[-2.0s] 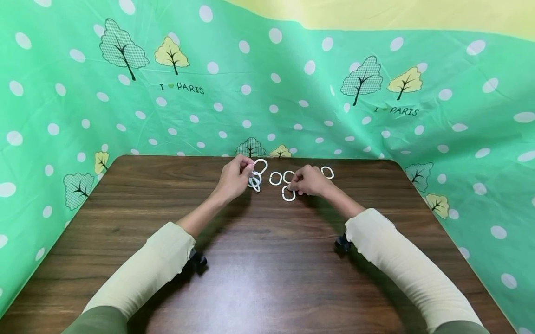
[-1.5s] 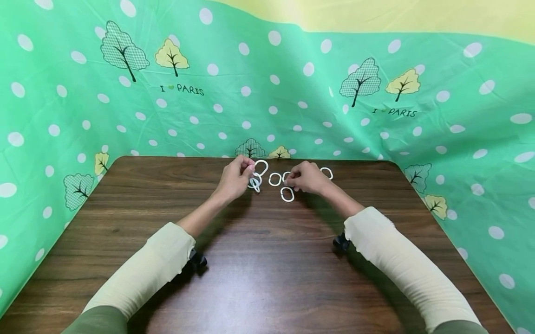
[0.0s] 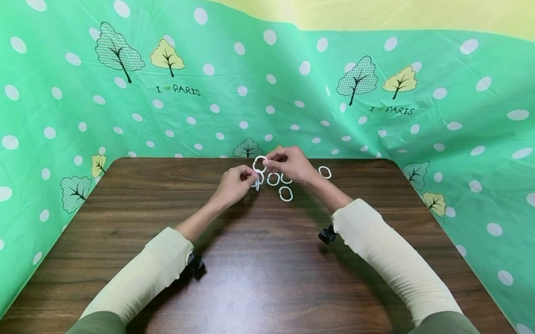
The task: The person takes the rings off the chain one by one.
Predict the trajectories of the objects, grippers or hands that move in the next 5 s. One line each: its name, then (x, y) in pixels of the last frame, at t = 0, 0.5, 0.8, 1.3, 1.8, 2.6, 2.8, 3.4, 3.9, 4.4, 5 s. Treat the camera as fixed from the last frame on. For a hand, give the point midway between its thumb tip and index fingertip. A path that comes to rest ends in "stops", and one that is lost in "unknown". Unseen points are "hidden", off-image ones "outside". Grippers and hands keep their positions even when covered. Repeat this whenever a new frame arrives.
white plastic ring: (260, 164) (260, 162) (261, 164) (260, 168) (260, 169) (264, 169) (271, 169) (292, 181) (304, 190) stops
right hand: (271, 163) (272, 160) (273, 162) (271, 165) (270, 166) (275, 165) (281, 164) (303, 176) (314, 186) stops

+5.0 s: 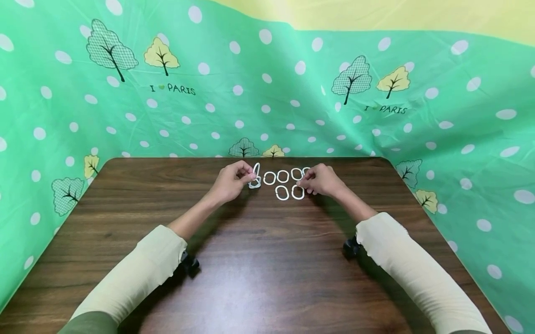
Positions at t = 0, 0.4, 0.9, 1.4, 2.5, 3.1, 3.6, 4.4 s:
right hand: (308, 185) (291, 173) (275, 168) (271, 170) (269, 161) (269, 162) (266, 164) (270, 159)

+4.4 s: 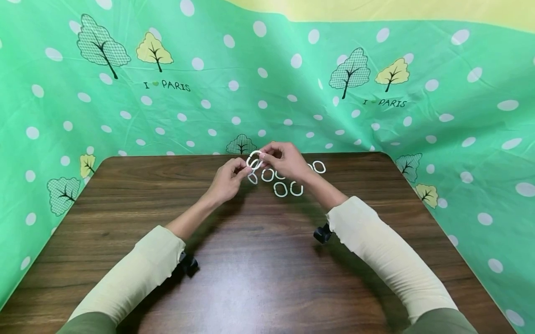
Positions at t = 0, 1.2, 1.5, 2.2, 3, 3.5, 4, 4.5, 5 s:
white plastic ring: (256, 159) (307, 180) (312, 186) (312, 190) (312, 190) (312, 190) (312, 190) hidden hidden
chain of white plastic rings: (252, 172) (254, 178) (254, 178) (255, 179) (260, 181) (260, 180) (262, 177) stops
left hand: (257, 171) (258, 169) (257, 169) (259, 169) (263, 171) (267, 184) (266, 180) stops
right hand: (267, 156) (316, 173) (321, 179) (302, 168) (269, 166) (270, 160) stops

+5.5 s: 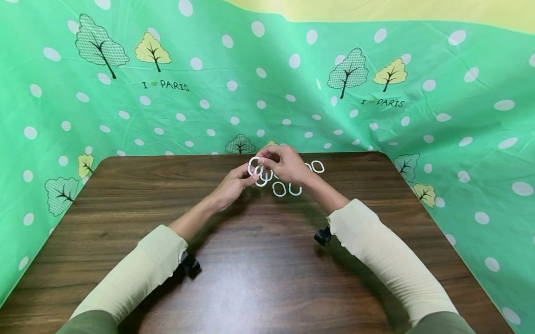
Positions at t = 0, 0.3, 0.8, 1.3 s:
white plastic ring: (255, 166) (256, 166) (259, 169) (264, 188)
chain of white plastic rings: (261, 178) (260, 177) (257, 178) (241, 186)
left hand: (268, 173) (270, 175) (265, 183) (247, 190)
right hand: (265, 161) (266, 161) (268, 162) (272, 181)

